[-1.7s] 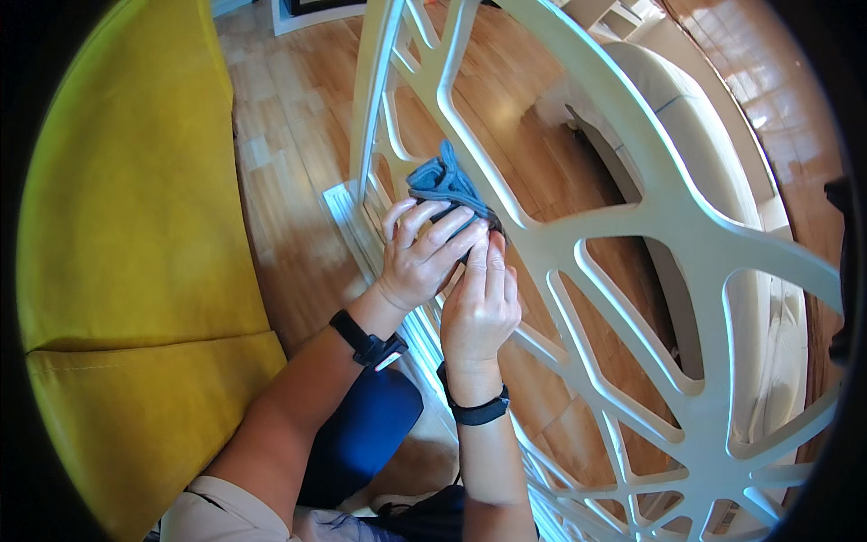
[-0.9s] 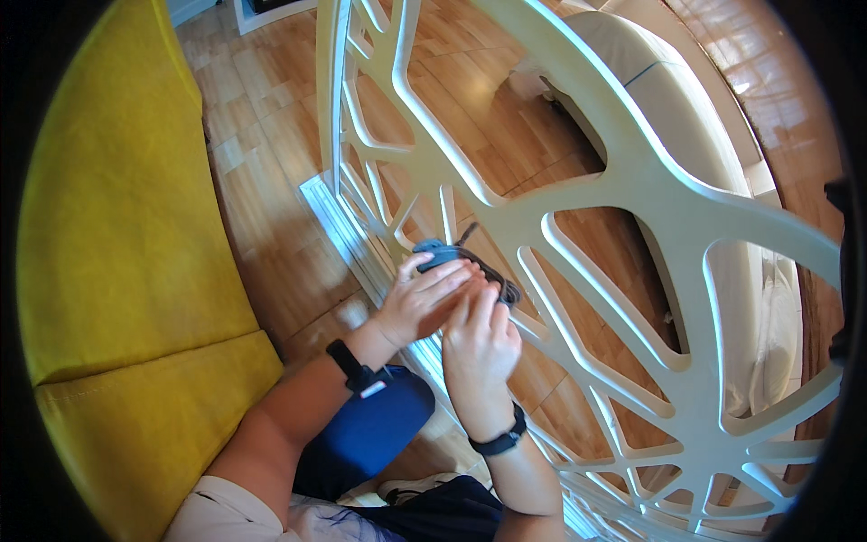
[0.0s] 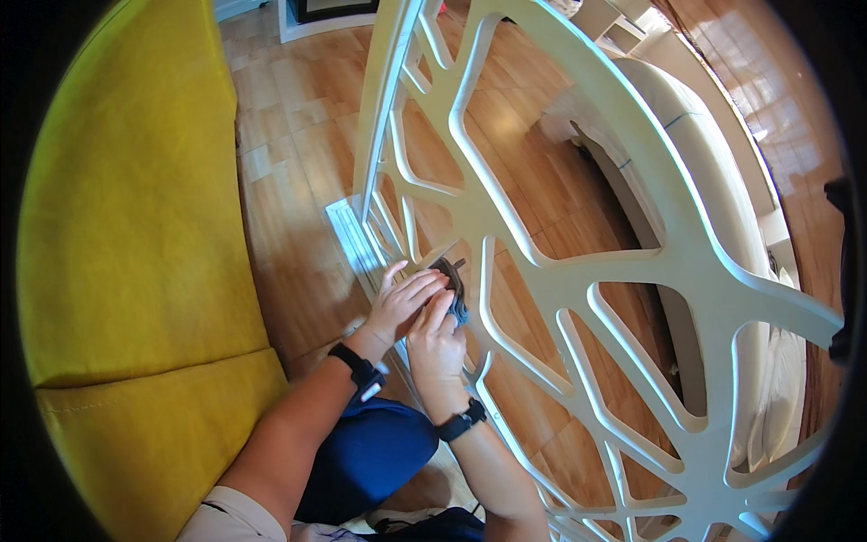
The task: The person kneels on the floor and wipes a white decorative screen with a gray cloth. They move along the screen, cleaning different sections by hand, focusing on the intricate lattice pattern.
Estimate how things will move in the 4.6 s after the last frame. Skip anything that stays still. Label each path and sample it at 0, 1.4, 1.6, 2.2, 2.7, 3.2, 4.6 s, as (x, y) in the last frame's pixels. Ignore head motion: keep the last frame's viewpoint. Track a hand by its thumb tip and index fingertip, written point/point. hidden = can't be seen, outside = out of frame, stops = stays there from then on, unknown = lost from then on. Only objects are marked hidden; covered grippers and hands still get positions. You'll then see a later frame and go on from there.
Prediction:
gray cloth: (451, 287) (420, 250) (409, 273) (448, 240) (445, 246) (446, 244) (490, 339)
left hand: (436, 300)/(445, 282) (415, 273)/(420, 255) (407, 296)/(415, 284) (431, 253)/(437, 226) (424, 249)/(436, 230) (422, 247)/(435, 229) (468, 347)/(475, 343)
right hand: (428, 317)/(442, 294) (408, 290)/(411, 270) (411, 305)/(415, 290) (437, 276)/(461, 248) (435, 274)/(455, 251) (435, 277)/(453, 246) (491, 391)/(496, 379)

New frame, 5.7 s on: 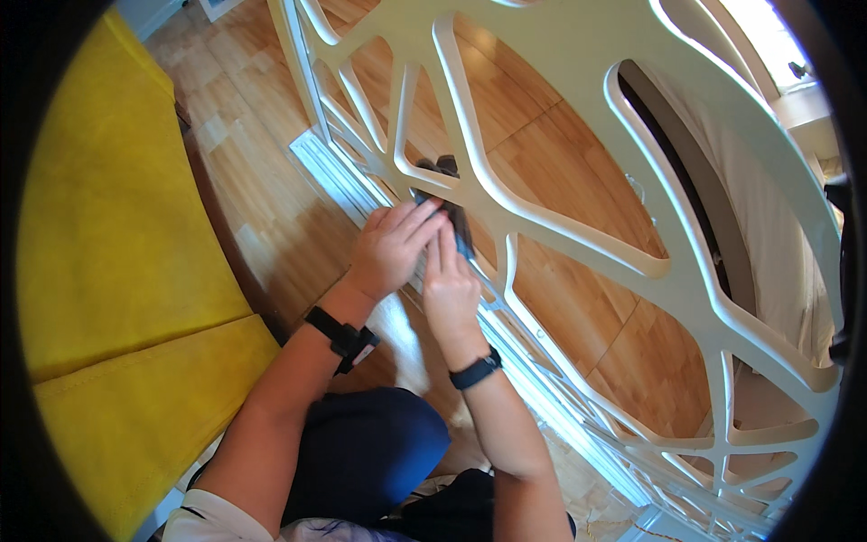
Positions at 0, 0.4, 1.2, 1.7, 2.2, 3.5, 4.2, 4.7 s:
gray cloth: (450, 217) (450, 221) (531, 275) (539, 311) (508, 281) (603, 403) (665, 427) (681, 462)
left hand: (428, 237)/(442, 215) (429, 229)/(435, 212) (499, 287)/(519, 286) (496, 301)/(523, 292) (494, 285)/(518, 269) (568, 400)/(600, 396) (658, 445)/(675, 442) (665, 451)/(684, 442)
right hand: (433, 262)/(441, 230) (436, 265)/(433, 234) (544, 340)/(549, 313) (564, 361)/(558, 335) (497, 318)/(507, 287) (602, 427)/(613, 414) (645, 445)/(673, 435) (676, 477)/(696, 470)

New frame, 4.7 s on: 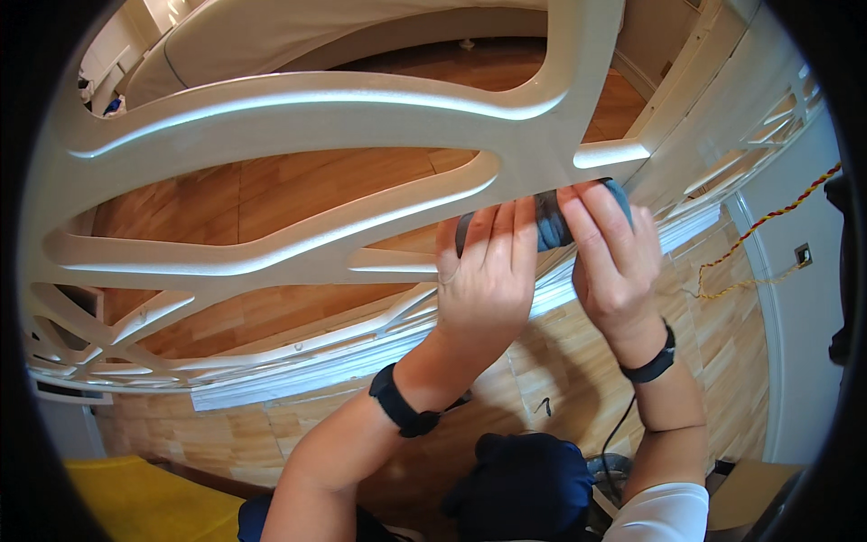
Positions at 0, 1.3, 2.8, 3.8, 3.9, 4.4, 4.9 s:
gray cloth: (547, 220) (439, 306) (488, 321) (478, 302) (460, 311) (400, 341) (381, 340)
left hand: (512, 244)/(516, 204) (426, 333)/(432, 306) (486, 343)/(501, 325) (459, 319)/(466, 297) (446, 331)/(452, 312) (398, 358)/(395, 344) (373, 352)/(368, 335)
right hand: (580, 233)/(571, 195) (462, 320)/(452, 301) (524, 336)/(522, 314) (494, 313)/(491, 286) (476, 329)/(471, 303) (434, 360)/(412, 349) (404, 353)/(385, 335)

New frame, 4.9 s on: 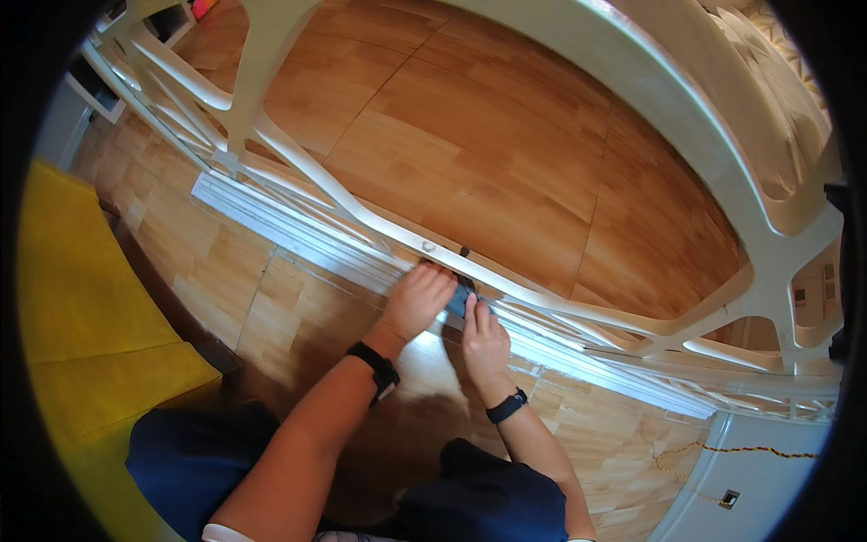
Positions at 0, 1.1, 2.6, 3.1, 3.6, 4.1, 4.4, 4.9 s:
gray cloth: (459, 293) (445, 285) (513, 319) (511, 322) (502, 322) (539, 340) (530, 337) (457, 324)
left hand: (440, 295)/(449, 277) (431, 297)/(441, 278) (504, 334)/(526, 314) (498, 328)/(516, 313) (491, 335)/(513, 320) (525, 348)/(546, 331) (515, 342)/(536, 328) (453, 327)/(463, 312)
right hand: (469, 321)/(471, 293) (452, 315)/(453, 287) (538, 341)/(542, 319) (527, 344)/(529, 321) (517, 339)/(525, 317) (552, 351)/(560, 331) (546, 351)/(550, 331) (488, 352)/(480, 332)

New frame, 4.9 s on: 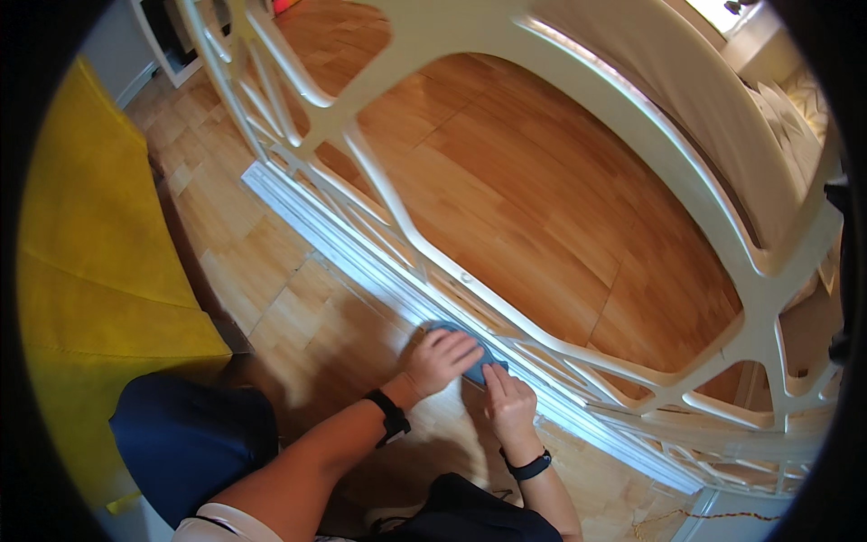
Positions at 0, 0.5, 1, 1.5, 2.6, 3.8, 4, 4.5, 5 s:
gray cloth: (470, 355) (399, 249) (390, 236) (405, 247) (378, 238) (323, 185) (328, 209) (408, 283) (444, 269)
left hand: (465, 357)/(477, 345) (394, 257)/(399, 242) (375, 237)/(380, 228) (411, 271)/(418, 256) (375, 251)/(382, 235) (322, 203)/(324, 188) (339, 230)/(338, 212) (394, 284)/(397, 284) (431, 258)/(433, 247)
right hand: (494, 387)/(490, 366) (410, 287)/(409, 265) (401, 268)/(394, 235) (428, 293)/(420, 261) (402, 276)/(393, 241) (335, 221)/(332, 193) (346, 249)/(344, 228) (420, 296)/(419, 292) (444, 306)/(474, 274)

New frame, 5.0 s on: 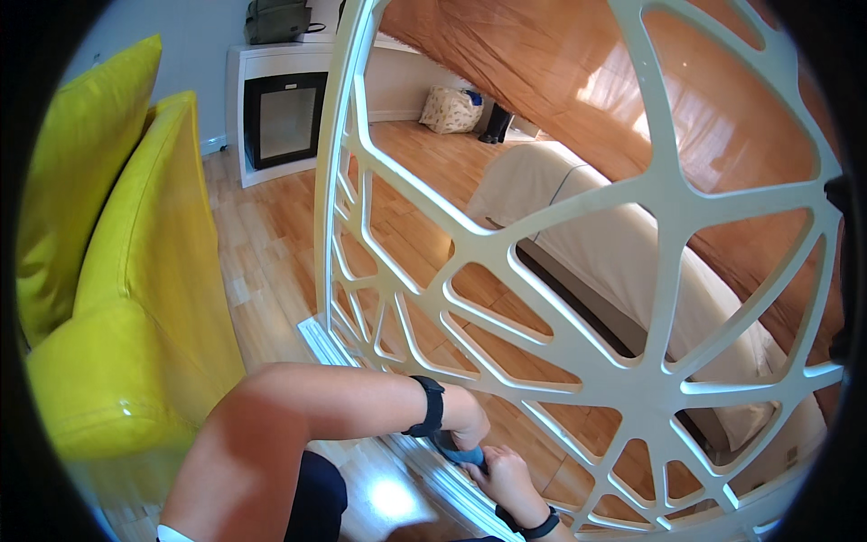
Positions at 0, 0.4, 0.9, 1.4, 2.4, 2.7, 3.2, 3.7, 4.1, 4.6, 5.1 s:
gray cloth: (462, 453) (537, 474) (716, 441) hidden hidden hidden hidden hidden hidden hidden hidden
left hand: (459, 447)/(456, 439) (514, 488)/(523, 464) (663, 437)/(680, 381) unknown
right hand: (460, 471)/(477, 456) (546, 500)/(551, 476) (765, 457)/(779, 382) unknown

